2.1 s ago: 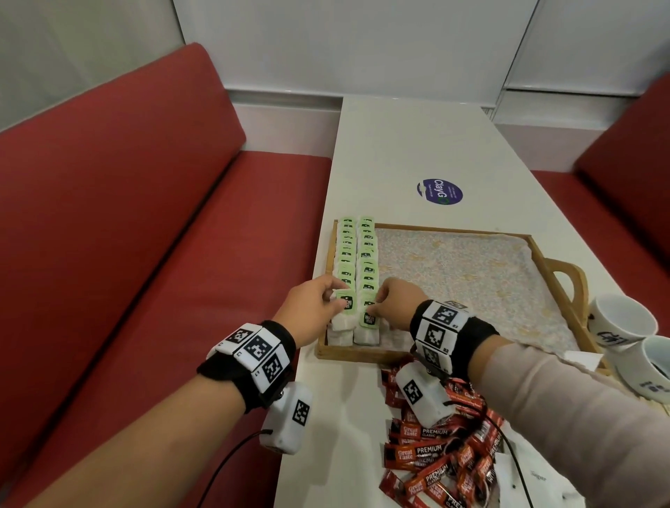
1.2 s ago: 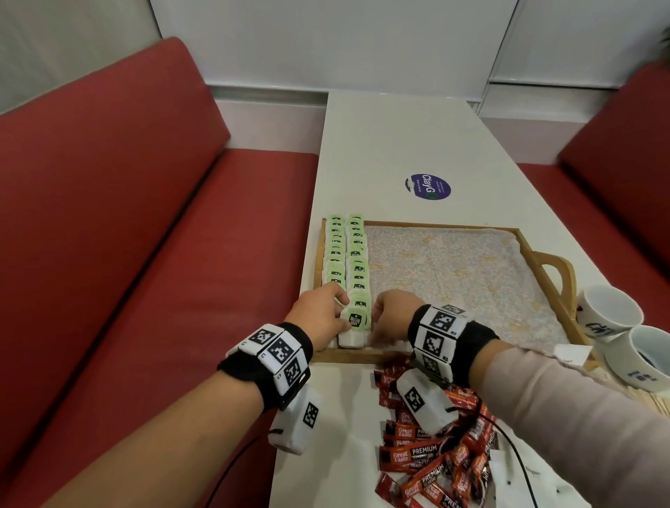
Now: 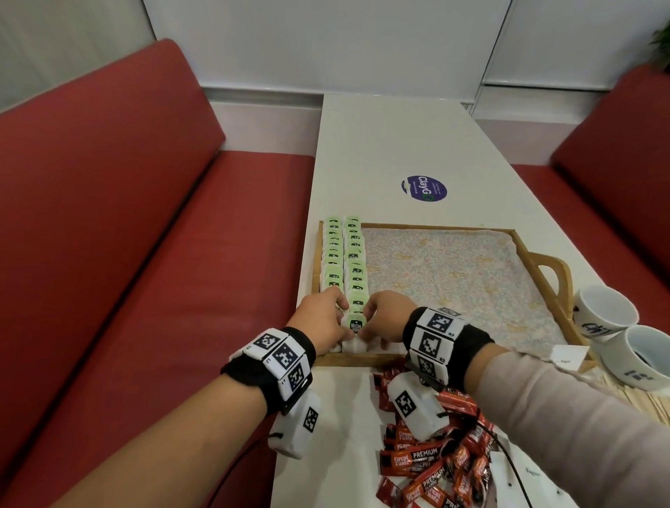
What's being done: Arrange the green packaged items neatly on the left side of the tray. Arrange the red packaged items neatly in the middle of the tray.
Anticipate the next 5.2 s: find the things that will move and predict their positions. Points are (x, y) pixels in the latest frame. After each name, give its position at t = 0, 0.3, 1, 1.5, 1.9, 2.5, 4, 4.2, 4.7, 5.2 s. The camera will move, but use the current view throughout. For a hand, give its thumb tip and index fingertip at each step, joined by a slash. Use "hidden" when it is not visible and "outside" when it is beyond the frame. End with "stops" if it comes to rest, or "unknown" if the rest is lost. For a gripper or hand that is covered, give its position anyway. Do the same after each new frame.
pile of red coffee sachets: (434, 450) (434, 450) (434, 450) (434, 450) (434, 450) (441, 445) (414, 429) (415, 430) (415, 424) (412, 421)
left hand: (352, 335)/(348, 310) (354, 332)/(346, 309) (358, 333)/(351, 316) (370, 351)/(365, 339) (401, 397)/(396, 383) (437, 503)/(422, 441) (387, 507)/(372, 435) outside/(376, 435) (390, 498)/(381, 439) (397, 507)/(387, 445)
right hand: (362, 337)/(367, 324) (366, 326)/(369, 326) (359, 330)/(369, 323) (390, 344)/(405, 346) (433, 410)/(432, 396) outside/(449, 460) outside/(411, 427) outside/(409, 428) (425, 507)/(397, 428) (412, 495)/(390, 420)

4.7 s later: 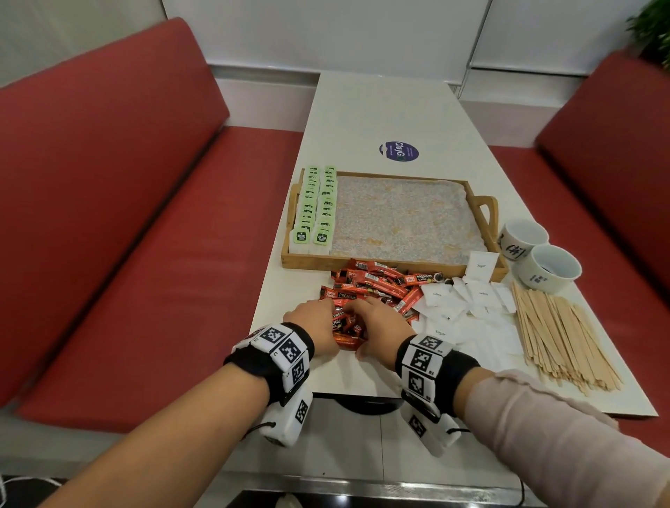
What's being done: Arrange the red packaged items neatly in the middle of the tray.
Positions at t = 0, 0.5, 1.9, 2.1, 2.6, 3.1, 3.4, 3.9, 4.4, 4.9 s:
pile of red coffee sachets: (358, 302) (355, 299) (351, 290) (352, 288) (351, 276) (346, 276) (347, 285) (367, 306) stops
handful of red coffee sachets: hidden hidden hidden hidden hidden (330, 247) (317, 240) (334, 241) (349, 244) (351, 244)
left hand: (334, 347)/(333, 315) (338, 350)/(337, 317) (363, 259)/(352, 261) (363, 243)/(359, 253) (387, 306)/(363, 255) (350, 238)/(368, 240) (327, 226)/(347, 236) (358, 239)/(357, 244) (372, 249)/(379, 246) (375, 253)/(370, 241)
right hand: (358, 351)/(344, 303) (349, 343)/(339, 297) (357, 294)/(349, 268) (358, 285)/(352, 267) (357, 279)/(354, 274) (358, 287)/(349, 253) (365, 292)/(361, 267) (363, 259)/(371, 243) (356, 238)/(367, 233) (354, 217)/(354, 229)

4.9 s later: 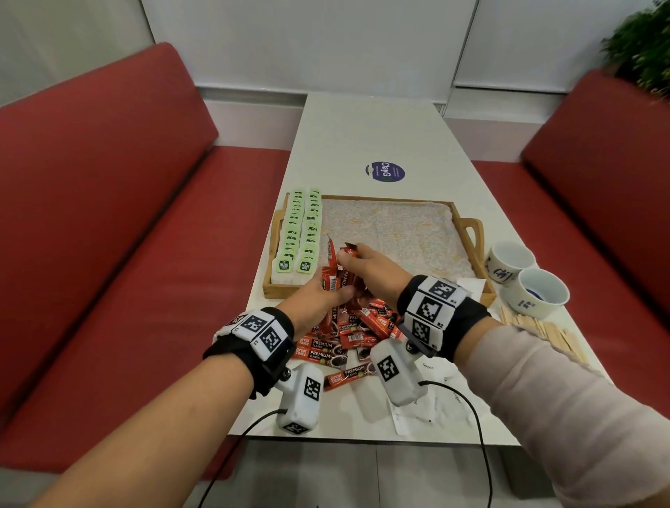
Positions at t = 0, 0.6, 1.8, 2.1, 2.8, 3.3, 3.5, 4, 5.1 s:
handful of red coffee sachets: (333, 277) (326, 272) (342, 279) (338, 264) (292, 223) (297, 194) (300, 191) (301, 189) (305, 194)
red coffee stick sachet: hidden hidden (369, 299) (362, 281) (321, 211) (346, 177) (344, 183) (337, 196) (334, 188)
left hand: (357, 286)/(353, 271) (343, 276)/(351, 274) (367, 292)/(358, 277) (357, 276)/(350, 261) (312, 222)/(312, 223) (312, 195)/(311, 194) (315, 193)/(314, 194) (315, 191)/(315, 190) (318, 194)/(321, 198)
right hand: (334, 250)/(335, 261) (331, 268)/(346, 259) (357, 266)/(375, 286) (358, 247)/(365, 269) (332, 235)/(332, 233) (367, 185)/(365, 182) (359, 190)/(359, 187) (353, 199)/(353, 197) (330, 181)/(333, 187)

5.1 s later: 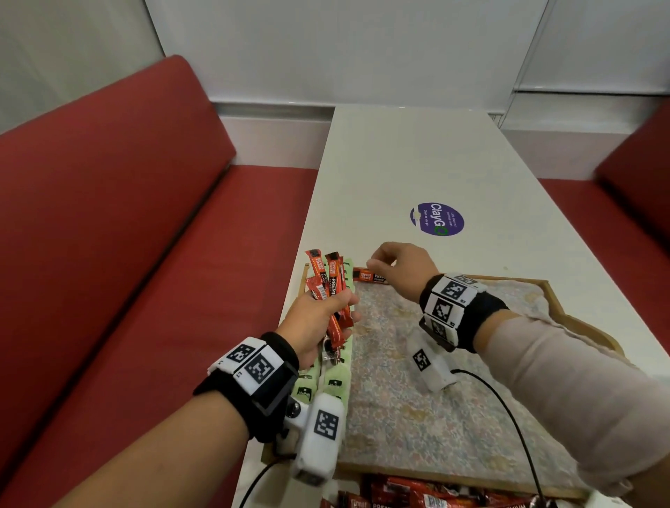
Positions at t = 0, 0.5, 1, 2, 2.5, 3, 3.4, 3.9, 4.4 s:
handful of red coffee sachets: (330, 287) (338, 282) (333, 280) (311, 273) (332, 274) (347, 278) (322, 265) stops
red coffee stick sachet: hidden (357, 283) (365, 289) (357, 256) (365, 262) (373, 282) (382, 279) (377, 285) (377, 284)
red coffee stick sachet: hidden hidden hidden hidden (341, 263) (357, 272) (328, 256) stops
red coffee stick sachet: hidden hidden (322, 262) (294, 254) (323, 255) (342, 257) (312, 247) stops
left hand: (351, 290)/(355, 291) (357, 284)/(366, 279) (356, 282)/(361, 281) (328, 263)/(336, 268) (354, 274)/(358, 272) (366, 284)/(365, 276) (339, 264)/(339, 263) stops
right hand: (367, 258)/(371, 265) (351, 259)/(354, 277) (367, 260)/(368, 264) (383, 262)/(381, 269) (353, 292)/(367, 296) (375, 258)/(367, 248) (403, 271)/(400, 269) (399, 287)/(397, 284) (396, 288)/(401, 279)

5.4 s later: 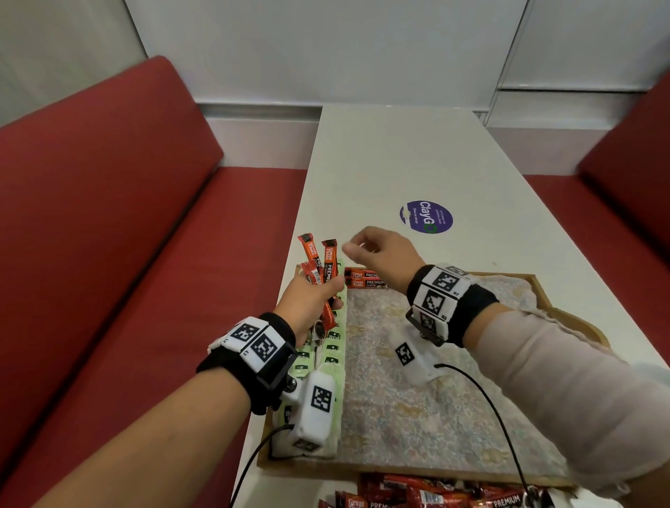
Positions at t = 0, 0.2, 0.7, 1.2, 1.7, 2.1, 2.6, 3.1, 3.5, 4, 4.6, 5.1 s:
handful of red coffee sachets: (321, 272) (326, 275) (308, 269) (307, 269) (307, 269) (315, 275) (327, 289) (313, 289) (313, 289) (313, 289) (318, 299) (316, 294)
red coffee stick sachet: (330, 263) (340, 263) (376, 253) (363, 287) stops
red coffee stick sachet: (312, 255) (320, 254) (302, 248) (301, 248) (301, 249) (314, 257) (344, 250) (368, 285) (366, 295) (366, 293) hidden hidden
red coffee stick sachet: hidden hidden hidden hidden hidden hidden hidden hidden hidden hidden (322, 297) (344, 278)
left hand: (343, 274)/(342, 271) (353, 278)/(352, 267) (332, 263)/(329, 268) (330, 262)/(328, 268) (332, 264)/(329, 270) (337, 278)/(339, 271) (354, 282)/(360, 272) (336, 272)/(330, 266) (335, 272)/(331, 267) (333, 269)/(331, 268) (332, 255)/(339, 281) (335, 263)/(331, 269)
right hand: (340, 244)/(350, 252) (331, 266)/(347, 273) (377, 251)/(373, 253) (382, 287)/(374, 278) (379, 283)/(372, 275) (360, 259)/(359, 261) (343, 259)/(351, 263) (381, 280)/(378, 274) (379, 288)/(378, 286) (372, 286)/(378, 274) (326, 319)/(334, 301) (366, 292)/(355, 287)

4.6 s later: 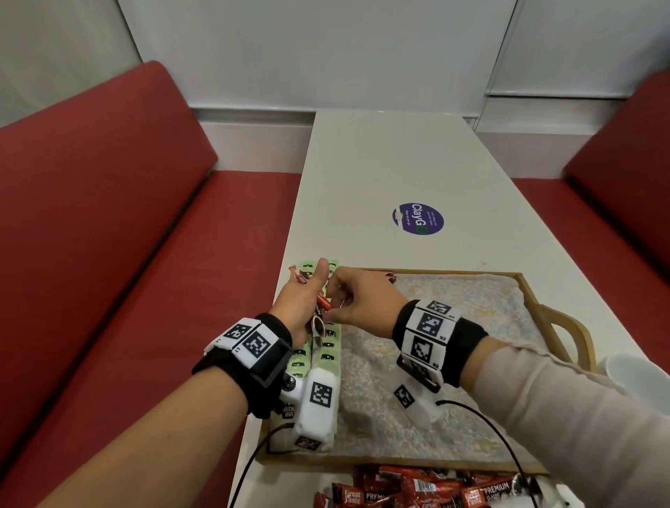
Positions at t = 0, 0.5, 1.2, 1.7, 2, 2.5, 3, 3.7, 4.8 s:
handful of red coffee sachets: (313, 297) (311, 293) (310, 295) (313, 313) (318, 304) (325, 319) hidden hidden hidden
red coffee stick sachet: (317, 295) (338, 276) (366, 301) (363, 298) stops
red coffee stick sachet: hidden hidden hidden hidden (318, 293) (332, 293) (332, 271) (347, 282) (360, 306)
red coffee stick sachet: hidden hidden hidden hidden hidden (326, 329) (326, 317) hidden (306, 324)
left hand: (327, 255)/(334, 280) (330, 263)/(326, 269) (330, 262)/(324, 268) (318, 248)/(322, 268) (317, 263)/(325, 270) (318, 265)/(328, 271) (300, 252)/(316, 250) (340, 272)/(334, 269) (311, 263)/(319, 263)
right hand: (321, 317)/(329, 299) (360, 290)/(349, 286) (393, 298)/(388, 294) (381, 292)/(385, 289) (365, 278)/(373, 272) (329, 315)/(340, 306) (345, 288)/(357, 285) (357, 281)/(359, 280) (373, 301)/(383, 296)

